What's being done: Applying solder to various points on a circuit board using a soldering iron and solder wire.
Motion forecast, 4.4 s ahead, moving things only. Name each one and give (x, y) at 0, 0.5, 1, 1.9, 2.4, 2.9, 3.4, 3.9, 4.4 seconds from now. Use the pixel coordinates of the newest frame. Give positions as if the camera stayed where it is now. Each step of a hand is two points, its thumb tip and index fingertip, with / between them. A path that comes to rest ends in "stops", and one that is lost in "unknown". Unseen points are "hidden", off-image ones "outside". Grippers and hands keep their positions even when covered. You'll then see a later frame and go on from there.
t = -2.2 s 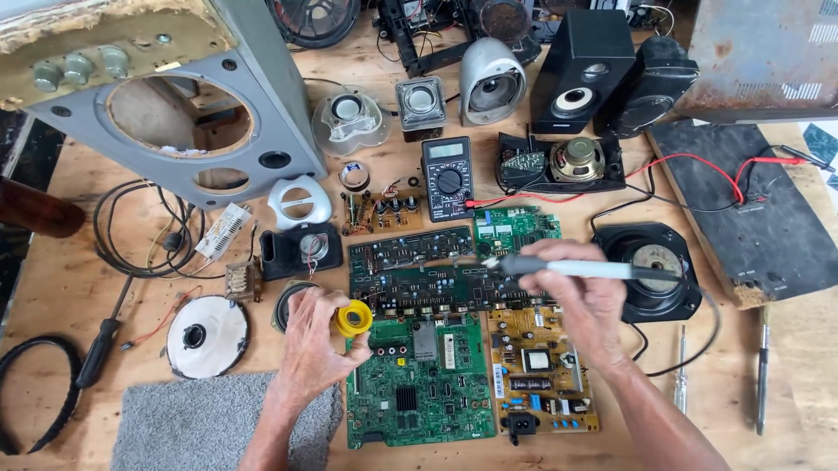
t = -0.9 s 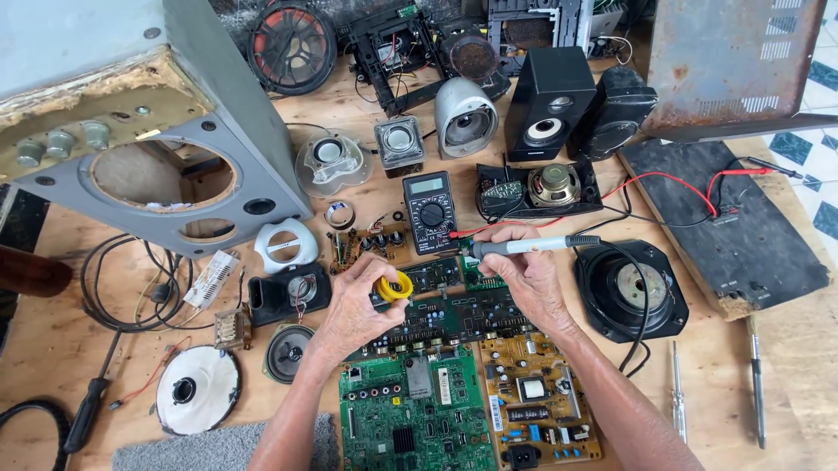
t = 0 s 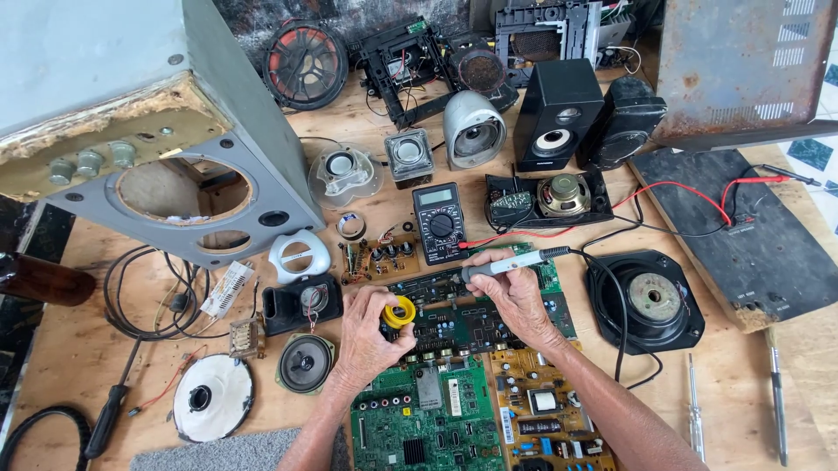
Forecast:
yellow solder wire spool: (398, 311) (397, 314) (410, 318) (411, 319) (412, 319) (413, 319) (413, 319) (412, 318) (400, 314)
left hand: (405, 326)/(393, 310) (404, 328)/(390, 311) (419, 332)/(405, 307) (418, 331)/(404, 308) (419, 334)/(406, 310) (420, 337)/(407, 310) (419, 338)/(407, 311) (418, 337)/(408, 311) (405, 333)/(392, 304)

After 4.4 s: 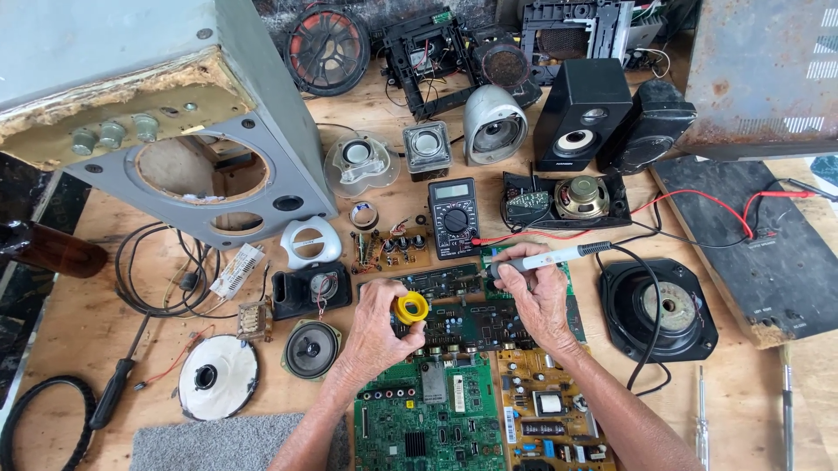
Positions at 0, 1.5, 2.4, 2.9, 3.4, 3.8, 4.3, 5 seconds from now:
white and gray soldering iron: (530, 263) (512, 273) (509, 275) (510, 274) (511, 275) (510, 274) (523, 271) (517, 306)
yellow solder wire spool: (411, 307) (417, 317) (418, 318) (420, 318) (420, 316) (420, 315) (415, 309) (424, 322)
left hand: (415, 326)/(404, 297) (420, 333)/(413, 307) (421, 333)/(415, 308) (422, 335)/(417, 308) (422, 334)/(417, 306) (421, 331)/(419, 310) (419, 324)/(413, 311) (425, 339)/(421, 320)
right hand: (503, 264)/(505, 255) (488, 277)/(491, 267) (488, 277)/(490, 267) (486, 277)/(488, 267) (487, 278)/(488, 267) (487, 278)/(489, 268) (497, 272)/(500, 261) (476, 305)/(475, 293)

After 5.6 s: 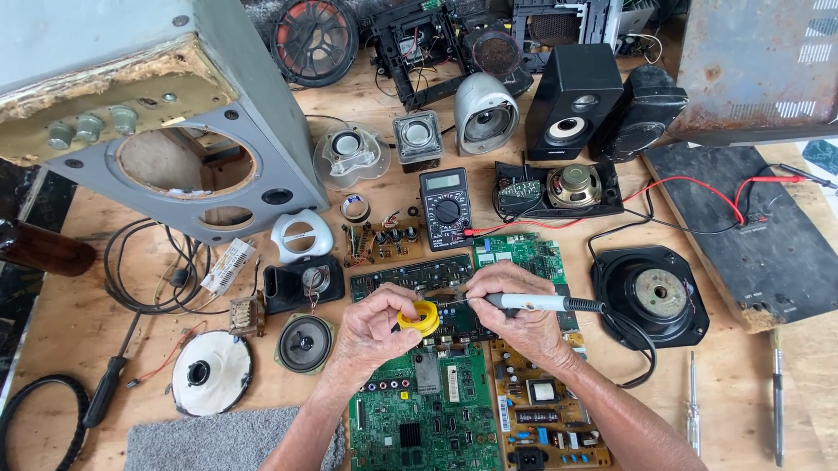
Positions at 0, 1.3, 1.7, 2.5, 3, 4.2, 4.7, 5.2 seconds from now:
white and gray soldering iron: (511, 301) (512, 298) (497, 286) (510, 292) (502, 296) stops
yellow solder wire spool: (418, 318) (400, 330) (390, 351) (387, 348) (396, 351) stops
left hand: (420, 334)/(416, 318) (387, 343)/(395, 337) (395, 363)/(379, 347) (392, 366)/(382, 347) (401, 370)/(391, 350) stops

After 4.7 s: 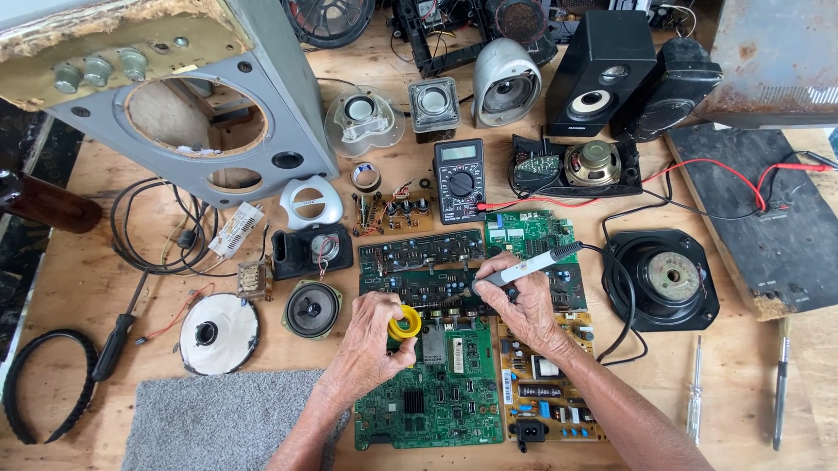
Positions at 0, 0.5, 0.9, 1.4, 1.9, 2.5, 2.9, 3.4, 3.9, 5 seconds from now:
yellow solder wire spool: (403, 323) (400, 323) (398, 324) (395, 323) (394, 323) (394, 324) (391, 322) (389, 319) (385, 320) (374, 318)
left hand: (406, 339)/(398, 321) (403, 341)/(396, 321) (401, 341)/(394, 321) (399, 340)/(390, 320) (398, 339)/(388, 321) (398, 341)/(389, 321) (396, 338)/(387, 321) (394, 333)/(382, 319) (390, 333)/(378, 322) (385, 327)/(368, 322)

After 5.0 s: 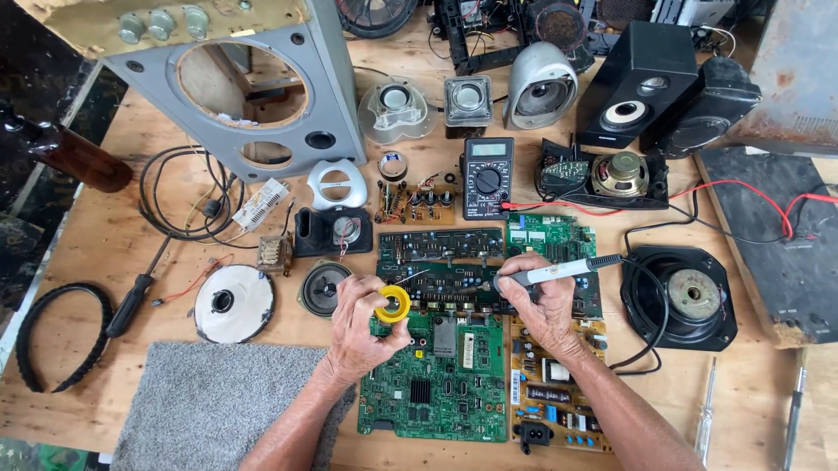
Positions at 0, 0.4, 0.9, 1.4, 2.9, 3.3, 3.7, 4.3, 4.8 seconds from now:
white and gray soldering iron: (537, 276) (544, 277) (572, 274) (583, 267) (645, 264) (642, 265) (637, 264) (629, 266) (629, 267)
yellow solder wire spool: (392, 304) (397, 302) (396, 303) (389, 302) (430, 311) (488, 292) (506, 281) (511, 280) (512, 278)
left hand: (401, 313)/(386, 307) (406, 312)/(394, 306) (409, 312)/(396, 307) (402, 311)/(388, 307) (437, 319)/(429, 311) (487, 308)/(488, 296) (509, 295)/(505, 288) (517, 293)/(509, 286) (519, 292)/(510, 287)
right hand: (504, 273)/(504, 271) (512, 274)/(511, 272) (539, 264)/(538, 263) (554, 254)/(552, 252) (622, 254)/(614, 254) (618, 254)/(611, 255) (610, 251)/(605, 255) (602, 252)/(600, 256) (601, 252)/(599, 257)

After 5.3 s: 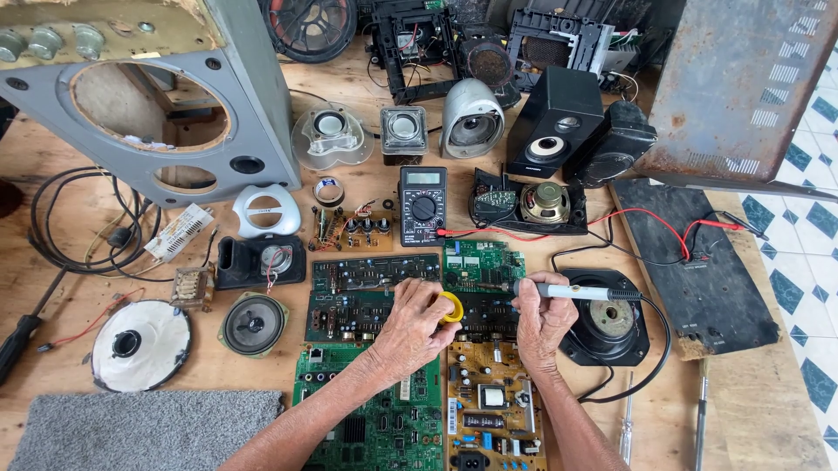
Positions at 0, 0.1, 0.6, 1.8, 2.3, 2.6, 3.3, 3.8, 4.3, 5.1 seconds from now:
yellow solder wire spool: (449, 307) (449, 308) (448, 308) (447, 307) (446, 307) (446, 308) (445, 307) (441, 306) (441, 307) (386, 308)
left hand: (456, 322)/(445, 316) (456, 323)/(446, 316) (455, 321)/(446, 315) (453, 322)/(444, 315) (454, 321)/(444, 314) (452, 321)/(444, 313) (451, 322)/(442, 312) (447, 319)/(441, 312) (447, 320)/(440, 311) (398, 320)/(384, 312)

